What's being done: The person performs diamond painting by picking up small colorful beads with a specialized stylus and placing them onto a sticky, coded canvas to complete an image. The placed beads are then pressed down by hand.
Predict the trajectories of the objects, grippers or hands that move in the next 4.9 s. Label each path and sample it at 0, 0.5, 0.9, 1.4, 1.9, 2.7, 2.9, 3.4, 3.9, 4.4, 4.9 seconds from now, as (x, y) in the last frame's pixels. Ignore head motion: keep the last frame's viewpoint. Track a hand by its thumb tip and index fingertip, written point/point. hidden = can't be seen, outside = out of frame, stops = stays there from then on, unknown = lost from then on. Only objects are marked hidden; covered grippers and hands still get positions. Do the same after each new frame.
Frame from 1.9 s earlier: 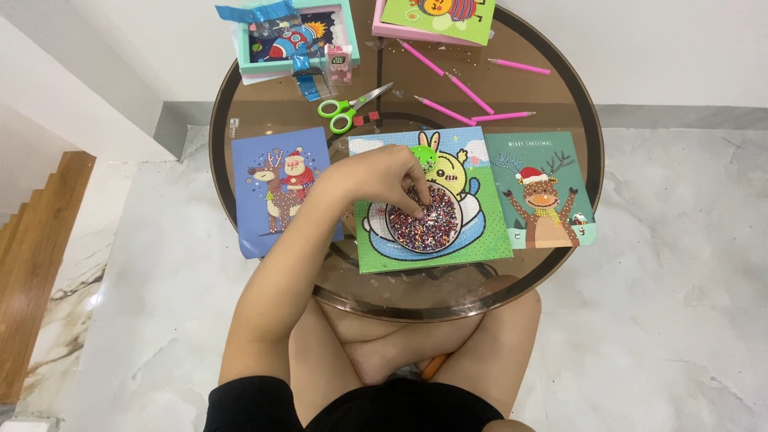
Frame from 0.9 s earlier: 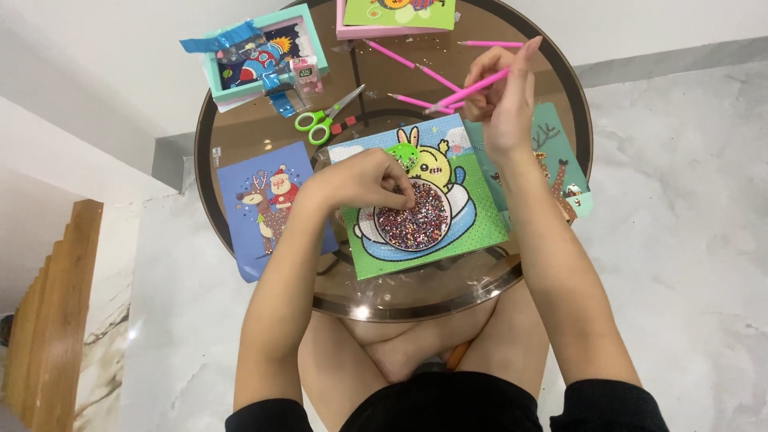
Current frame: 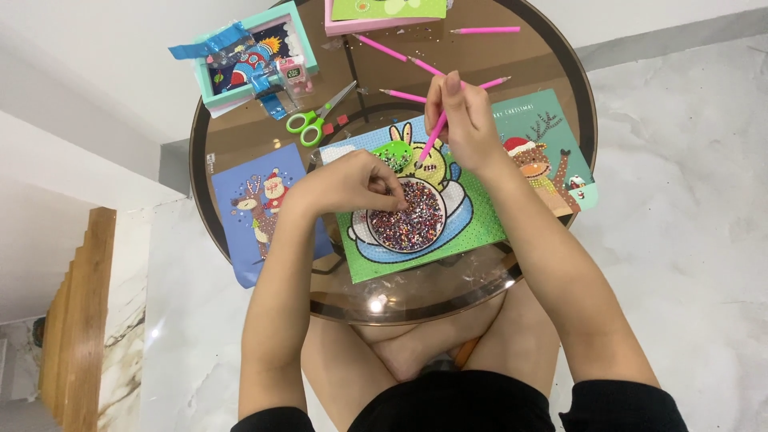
pink diamond painting stylus: (437, 128) (431, 138) (429, 143) (429, 145) (429, 145) (424, 150) (425, 150) (424, 157) (421, 167) stops
right hand: (455, 81)/(430, 120) (432, 91)/(427, 144) (426, 98)/(426, 149) (424, 100)/(426, 151) (420, 102)/(425, 151) (405, 114)/(423, 152) (406, 114)/(425, 155) (394, 129)/(429, 156) (385, 148)/(429, 167) stops

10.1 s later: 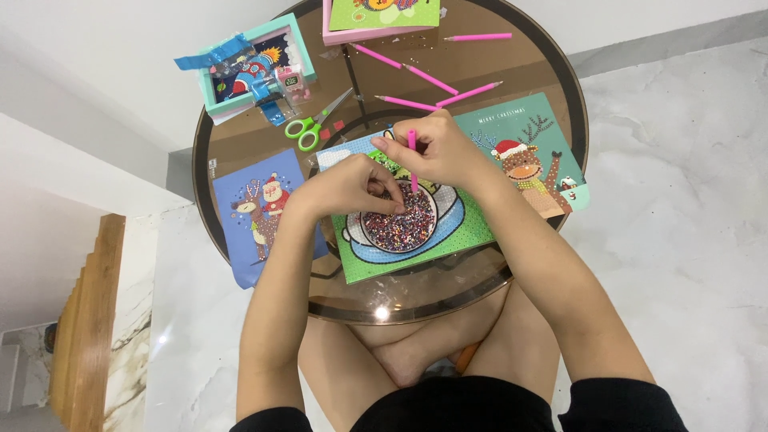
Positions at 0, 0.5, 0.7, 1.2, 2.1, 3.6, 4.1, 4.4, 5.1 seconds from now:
left hand: (397, 215)/(399, 208) (397, 211)/(399, 205) (397, 210)/(398, 205) (395, 207)/(397, 204) (400, 213)/(394, 208) (401, 206)/(393, 208) (398, 214)/(397, 208) (398, 204)/(399, 204) (400, 219)/(384, 210)

